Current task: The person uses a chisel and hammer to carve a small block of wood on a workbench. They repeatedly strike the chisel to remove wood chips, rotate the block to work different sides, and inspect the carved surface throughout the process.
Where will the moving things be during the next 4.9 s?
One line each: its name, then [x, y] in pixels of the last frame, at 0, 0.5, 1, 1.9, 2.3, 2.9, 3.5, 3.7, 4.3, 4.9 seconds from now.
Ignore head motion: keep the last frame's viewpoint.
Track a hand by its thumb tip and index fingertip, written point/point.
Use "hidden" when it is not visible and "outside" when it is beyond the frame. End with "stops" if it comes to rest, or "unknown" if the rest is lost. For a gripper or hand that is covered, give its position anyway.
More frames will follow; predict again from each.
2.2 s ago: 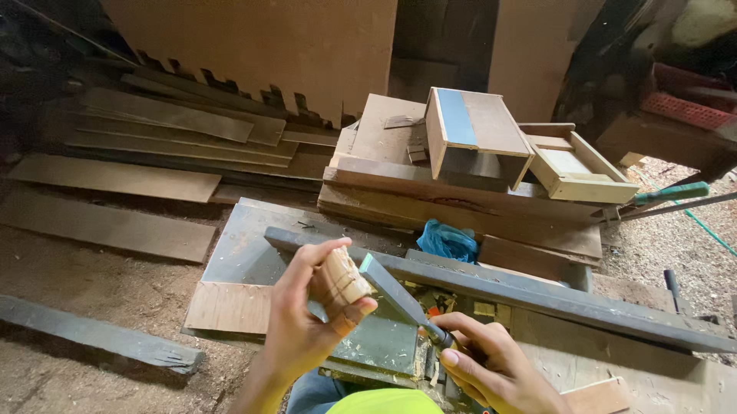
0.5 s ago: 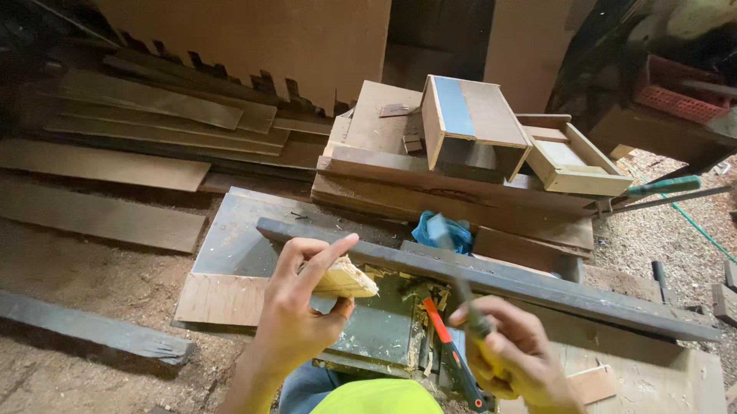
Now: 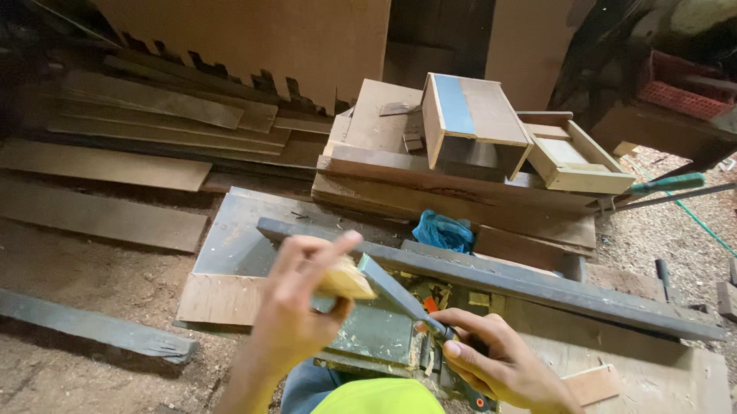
small pale wood block: [342, 279] [338, 269] [341, 276] [351, 285] [341, 279] [335, 281] [385, 332] [381, 311] [369, 301] [375, 323]
yellow-handled chisel: [433, 325] [445, 327] [429, 324] [430, 326] [430, 334] [430, 334] [453, 343] [519, 304] [427, 325] [420, 330]
left hand: [354, 297]/[357, 237] [346, 287]/[345, 226] [349, 298]/[353, 232] [360, 308]/[364, 239] [356, 298]/[356, 232] [355, 295]/[343, 227] [395, 338]/[404, 274] [388, 331]/[392, 261] [369, 303]/[367, 298] [381, 316]/[385, 307]
right hand: [448, 344]/[435, 319] [458, 349]/[435, 331] [443, 344]/[427, 325] [442, 345]/[421, 317] [444, 354]/[430, 330] [445, 356]/[423, 334] [475, 363]/[439, 345] [540, 322]/[498, 301] [428, 341]/[425, 324] [431, 344]/[422, 324]

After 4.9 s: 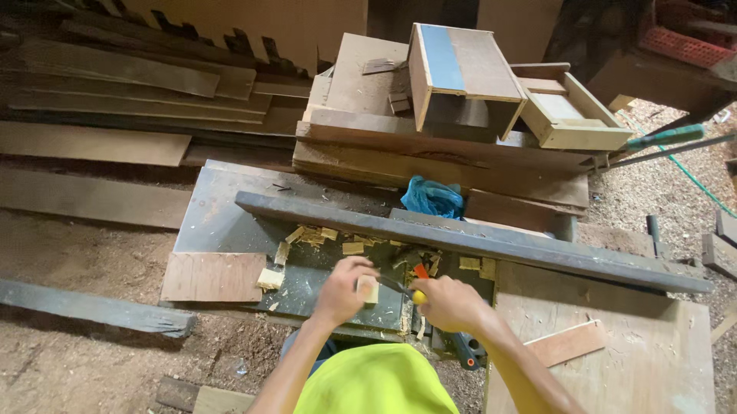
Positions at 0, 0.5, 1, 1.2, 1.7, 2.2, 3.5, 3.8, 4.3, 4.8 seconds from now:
yellow-handled chisel: [412, 294] [382, 254] [369, 254] [373, 256] [371, 250] [371, 254] [375, 250] [378, 253] stops
orange-handled claw hammer: [424, 275] [424, 275] [444, 293] [444, 296] [469, 278] [449, 303] [457, 294] [480, 285] [451, 294] [525, 299]
left hand: [372, 281]/[377, 273] [404, 269]/[402, 265] [396, 256]/[389, 259] [399, 255]/[385, 264] [396, 249]/[381, 261] [394, 255]/[397, 263] [393, 259]/[390, 260] [399, 253]/[385, 264] [399, 262]/[401, 256] [402, 255]/[386, 265]
right hand: [423, 308]/[414, 288] [407, 270]/[413, 239] [438, 315]/[449, 303] [437, 309]/[449, 304] [451, 292]/[454, 289] [441, 323]/[436, 312] [450, 303]/[460, 320] [476, 307]/[481, 320] [451, 306]/[463, 324] [541, 321]/[509, 328]

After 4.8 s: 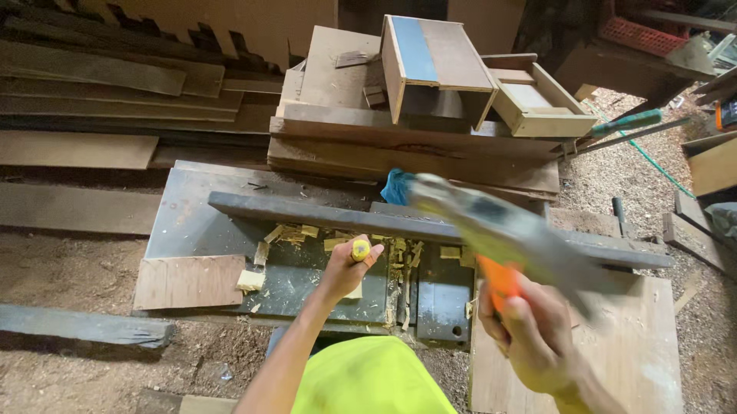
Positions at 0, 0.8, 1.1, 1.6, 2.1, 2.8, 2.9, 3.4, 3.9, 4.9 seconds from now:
orange-handled claw hammer: [501, 281] [464, 266] [456, 282] [427, 289] [427, 266] [552, 308] [484, 288] [429, 276] [429, 278] [440, 273]
right hand: [516, 302]/[487, 311] [474, 283]/[459, 272] [450, 293]/[442, 300] [440, 303]/[455, 314] [443, 284]/[446, 294] [575, 323]/[513, 317] [474, 299]/[468, 304] [441, 294]/[450, 298] [441, 297]/[434, 296] [451, 286]/[462, 312]

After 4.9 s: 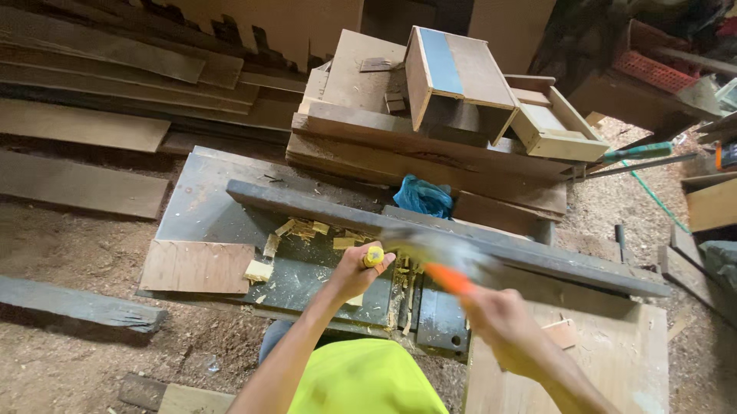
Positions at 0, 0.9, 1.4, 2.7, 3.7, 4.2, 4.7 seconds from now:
orange-handled claw hammer: [453, 281] [515, 306] [437, 297] [530, 315] [458, 286] [441, 283] [428, 291]
left hand: [392, 258]/[377, 266] [391, 260]/[376, 269] [386, 267]/[380, 267] [389, 262]/[372, 273] [389, 263]/[372, 273] [383, 262]/[378, 269] [377, 267]/[377, 264]
right hand: [463, 294]/[470, 321] [517, 316]/[496, 327] [444, 312]/[456, 325] [536, 333]/[507, 333] [458, 293]/[470, 322] [453, 296]/[456, 320] [434, 298]/[441, 316]

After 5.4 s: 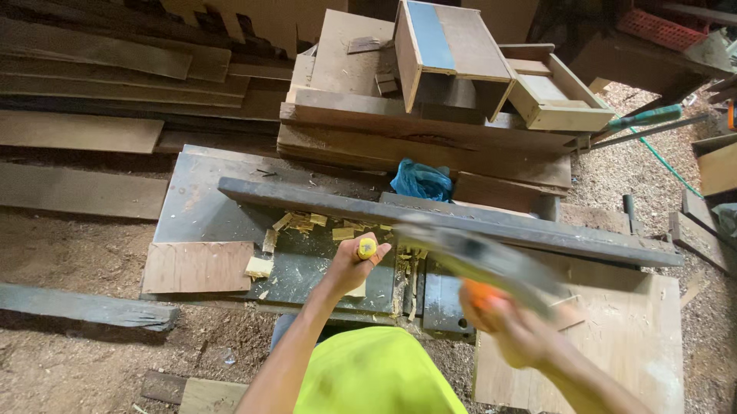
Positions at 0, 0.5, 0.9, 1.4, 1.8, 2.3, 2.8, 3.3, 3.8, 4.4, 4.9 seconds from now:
orange-handled claw hammer: [484, 293] [444, 267] [421, 274] [464, 276] [425, 268] [476, 271] [431, 274] [510, 298] [427, 281] [420, 273] [464, 298]
left hand: [386, 248]/[370, 260] [386, 248]/[368, 259] [383, 254]/[389, 254] [385, 249]/[369, 259] [381, 251]/[379, 255] [383, 247]/[366, 258] [381, 257]/[382, 257] [386, 253]/[367, 262] [380, 257]/[376, 258] [383, 256]/[382, 255] [382, 257]/[384, 258]
right hand: [482, 293]/[478, 320] [458, 277]/[471, 302] [445, 284]/[448, 303] [477, 286]/[492, 319] [439, 290]/[439, 302] [492, 290]/[492, 312] [447, 292]/[454, 314] [522, 306]/[498, 307] [443, 291]/[466, 316] [440, 285]/[461, 317] [454, 325]/[464, 314]

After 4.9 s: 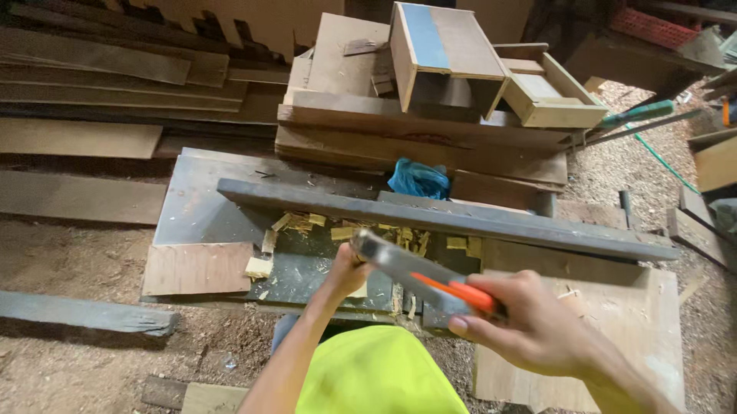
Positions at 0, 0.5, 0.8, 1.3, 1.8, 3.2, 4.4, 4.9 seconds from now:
orange-handled claw hammer: [466, 294] [455, 284] [444, 276] [443, 270] [444, 268] [446, 283] [457, 287] [494, 309]
right hand: [457, 321]/[466, 311] [444, 297]/[463, 315] [442, 294]/[458, 301] [431, 279]/[454, 295] [441, 284]/[460, 293] [432, 291]/[446, 302] [433, 295]/[461, 311] [436, 303]/[448, 310]

